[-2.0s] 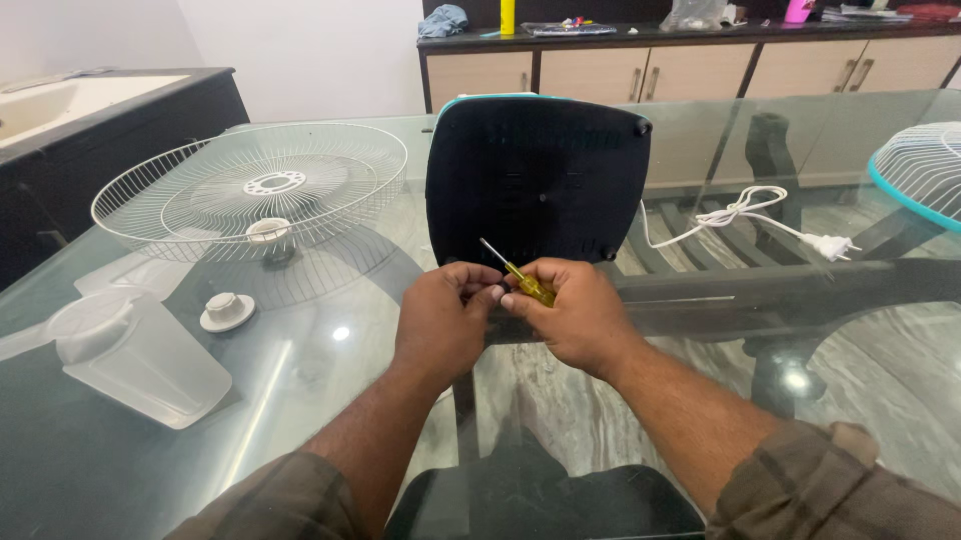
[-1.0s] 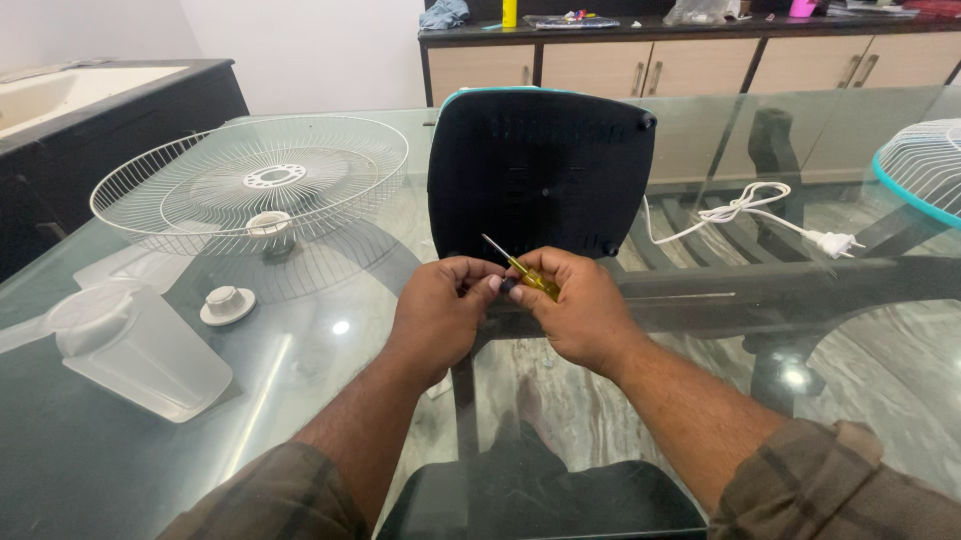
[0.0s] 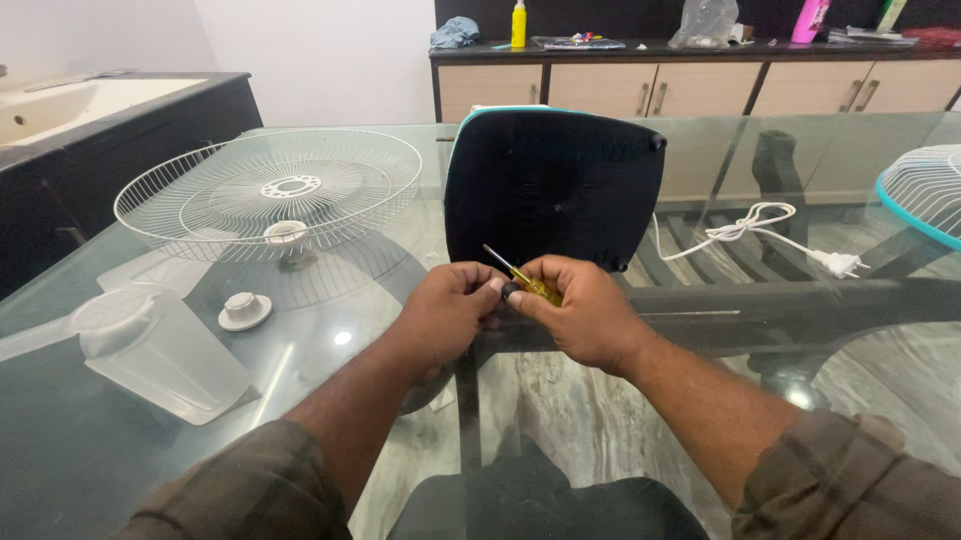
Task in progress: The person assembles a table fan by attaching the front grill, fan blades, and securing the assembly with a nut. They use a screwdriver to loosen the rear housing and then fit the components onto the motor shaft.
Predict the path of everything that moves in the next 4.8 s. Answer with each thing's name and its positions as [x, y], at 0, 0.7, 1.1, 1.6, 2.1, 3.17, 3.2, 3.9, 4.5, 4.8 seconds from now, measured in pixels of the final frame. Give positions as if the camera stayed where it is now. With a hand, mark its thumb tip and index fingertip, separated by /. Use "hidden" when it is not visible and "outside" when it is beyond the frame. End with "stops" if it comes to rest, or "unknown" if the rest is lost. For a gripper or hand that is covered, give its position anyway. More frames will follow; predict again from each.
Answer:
yellow-handled screwdriver: [524, 279] [512, 129] [512, 131] [508, 130] [513, 129] [514, 187] [515, 188] [508, 172] [523, 179] [517, 160]
small black rubber foot with screw: [509, 291] [491, 139] [493, 143] [488, 143] [491, 141] [485, 135] stops
left hand: [502, 280]/[515, 296] [474, 174]/[478, 125] [478, 163]/[478, 126] [481, 159]/[479, 128] [482, 156]/[482, 131] [482, 141]/[476, 140] stops
right hand: [516, 298]/[514, 297] [493, 144]/[489, 150] [495, 151]/[492, 156] [494, 153]/[488, 159] [495, 146]/[490, 164] [519, 203]/[502, 195] [515, 205]/[502, 192] [514, 185]/[519, 175] [526, 162]/[524, 178] [528, 170]/[537, 169]

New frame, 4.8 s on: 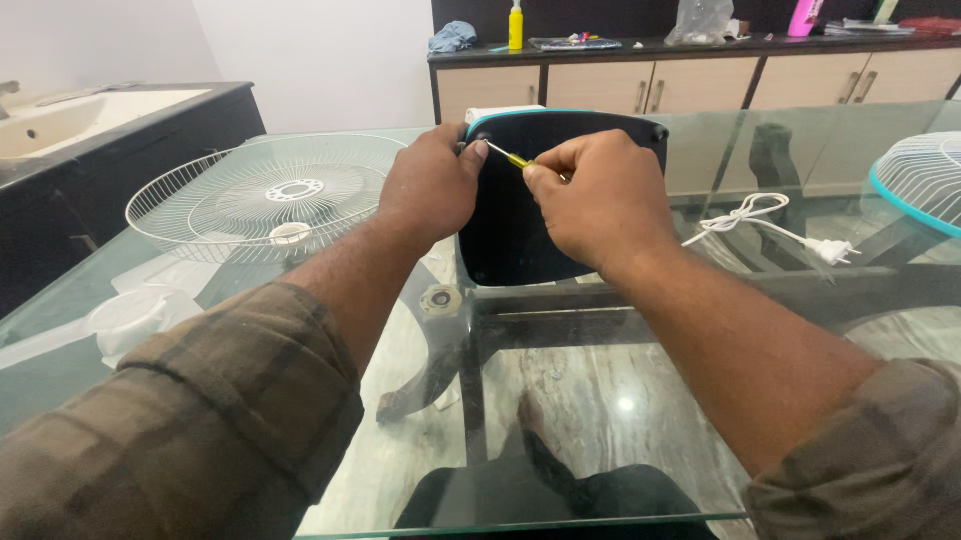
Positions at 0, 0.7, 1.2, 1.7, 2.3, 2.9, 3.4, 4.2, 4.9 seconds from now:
yellow-handled screwdriver: [520, 162] [523, 165] [526, 167] [526, 171] [520, 176] [518, 171] [525, 183] [523, 181] [517, 175]
right hand: [531, 172]/[539, 171] [536, 159]/[541, 189] [536, 173]/[538, 184] [531, 166]/[531, 170] [520, 165]/[520, 180] [521, 177]/[521, 190] [532, 164]/[522, 190] [530, 169]/[527, 180] [526, 161]/[519, 183]

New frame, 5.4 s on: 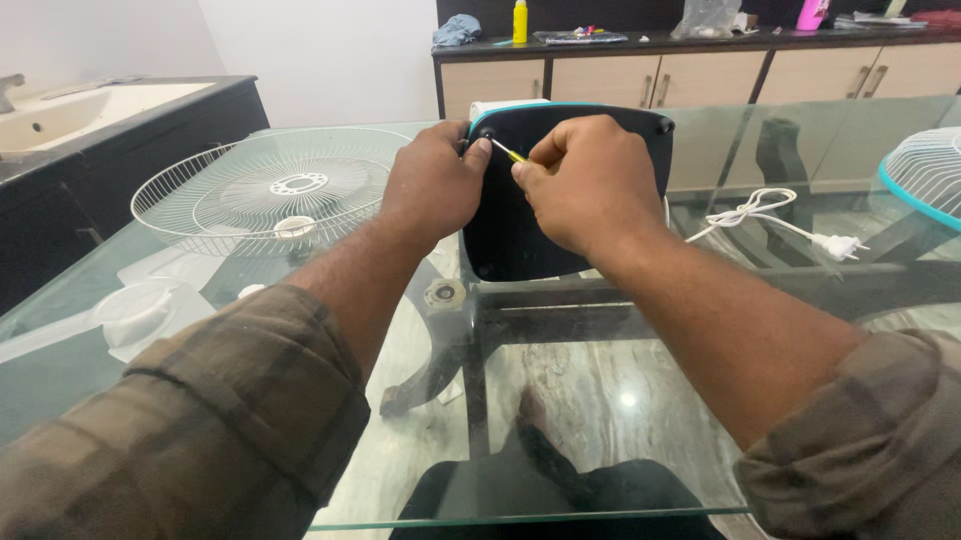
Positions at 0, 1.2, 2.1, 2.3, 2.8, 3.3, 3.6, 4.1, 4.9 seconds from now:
yellow-handled screwdriver: [517, 158] [519, 156] [537, 170] [631, 166] [698, 239] [713, 226] [715, 228] [700, 217] [728, 204]
teal table fan body with white motor: [563, 191] [566, 194] [570, 190] [570, 190] [602, 189] [653, 173] [660, 173] [655, 169] [673, 160]
small black rubber foot with screw: [486, 133] [488, 137] [492, 131] [492, 131] [532, 132] [677, 129] [694, 127] [690, 126] [732, 126]
left hand: [484, 142]/[481, 143] [489, 144]/[485, 138] [489, 200]/[473, 119] [491, 247]/[474, 179] [520, 283]/[496, 228] [574, 306]/[595, 236] [454, 267]/[449, 238] [446, 268]/[433, 249] [446, 268]/[439, 262]
right hand: [516, 166]/[530, 174] [526, 162]/[544, 167] [547, 146]/[528, 173] [600, 164]/[623, 208] [621, 254]/[672, 260] [609, 261]/[710, 227] [612, 267]/[717, 227] [599, 255]/[709, 226] [649, 238]/[743, 210]

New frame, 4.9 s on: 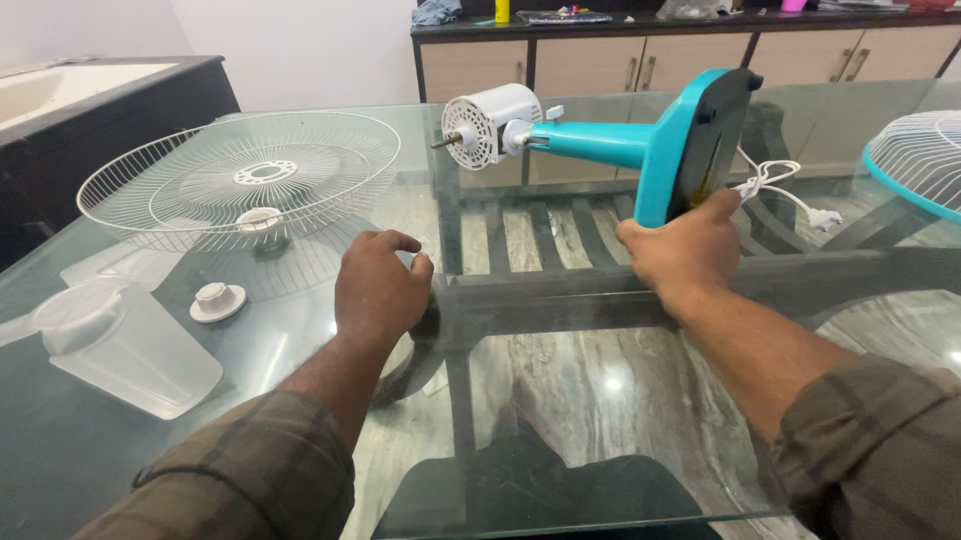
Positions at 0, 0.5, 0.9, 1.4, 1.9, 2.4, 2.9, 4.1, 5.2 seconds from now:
yellow-handled screwdriver: [701, 192] [744, 199] [781, 205] [829, 212] [628, 253] [606, 266] stops
teal table fan body with white motor: [649, 147] [682, 154] [677, 158] [679, 163] [684, 163] [681, 157] [675, 157] [686, 147] [681, 154]
left hand: [421, 258]/[414, 251] [428, 255]/[403, 234] [441, 250]/[418, 243] [448, 244]/[429, 250] [451, 254]/[430, 254] [442, 244]/[424, 227] [449, 239]/[437, 228] [481, 222]/[467, 217] [287, 199]/[301, 230]
right hand: [624, 226]/[716, 198] [722, 247]/[743, 207] [746, 235]/[783, 207] [780, 214]/[832, 219] [610, 266]/[636, 256] [592, 274]/[615, 264] stops

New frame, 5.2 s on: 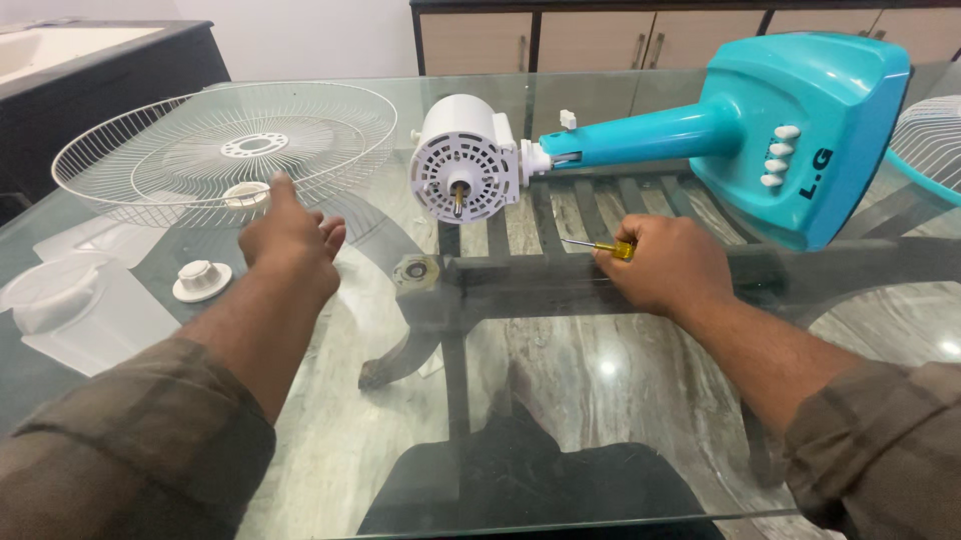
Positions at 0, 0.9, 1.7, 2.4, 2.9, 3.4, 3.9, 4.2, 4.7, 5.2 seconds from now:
white wire fan grill: [248, 147] [248, 147] [248, 147] [248, 147] [248, 147] [248, 147] [248, 147] [256, 146] [267, 140] [282, 32]
white plastic ring nut: [246, 195] hidden hidden hidden [357, 187] [322, 209] [279, 235] stops
left hand: [280, 172]/[295, 207] [274, 189]/[289, 205] [324, 215]/[286, 182] [326, 218]/[285, 184] [400, 260]/[390, 207] [343, 233]/[318, 237] [231, 178]/[235, 207] [224, 193]/[229, 223] [230, 184]/[233, 218] [249, 188]/[252, 192]
right hand: [599, 257]/[624, 253] [600, 260]/[624, 256] [602, 261]/[629, 259] [601, 262]/[626, 259] [598, 260]/[624, 256] [596, 258]/[623, 255] [599, 258]/[624, 255] [599, 256]/[624, 253] [597, 257]/[622, 255] [594, 238]/[624, 248]

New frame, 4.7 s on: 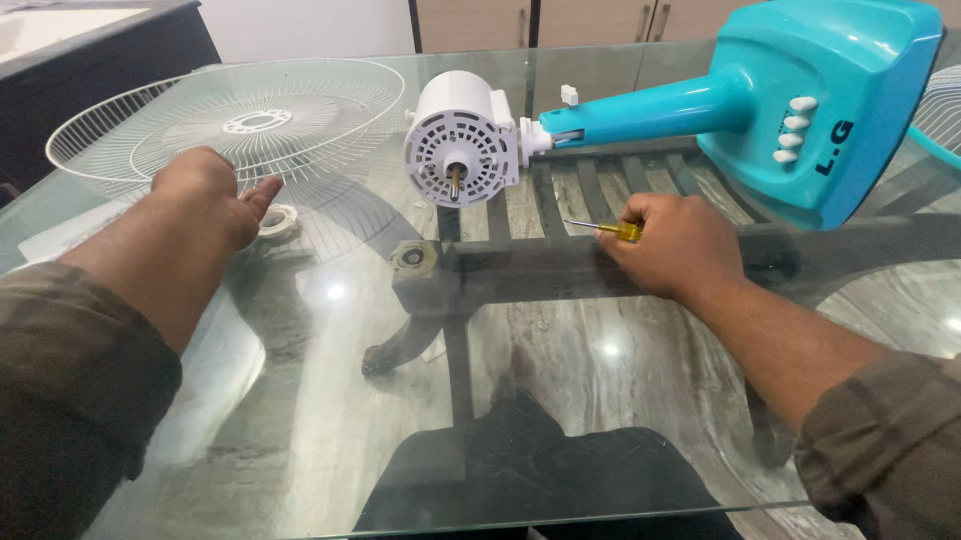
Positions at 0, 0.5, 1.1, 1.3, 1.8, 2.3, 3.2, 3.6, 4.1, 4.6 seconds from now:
yellow-handled screwdriver: [619, 229] [624, 220] [729, 182] [714, 187] [678, 201] [695, 199] [725, 187] [789, 183] [874, 181] [841, 187]
white wire fan grill: [252, 121] [263, 2] [443, 47] [455, 66] [469, 73] [472, 81] [477, 102] [482, 110] stops
left hand: [216, 169]/[222, 205] [235, 173]/[240, 177] [313, 231]/[317, 212] [320, 230]/[331, 222] [321, 222]/[327, 216] [315, 201]/[329, 214] [257, 180]/[328, 196] [304, 212]/[333, 204] stops
right hand: [601, 240]/[628, 238] [598, 220]/[629, 230] [695, 158]/[681, 208] [714, 153]/[671, 201] [644, 203]/[647, 204] [656, 189]/[650, 205] [697, 162]/[669, 210] [765, 149]/[753, 192] [799, 160]/[884, 172] [776, 212]/[826, 196]

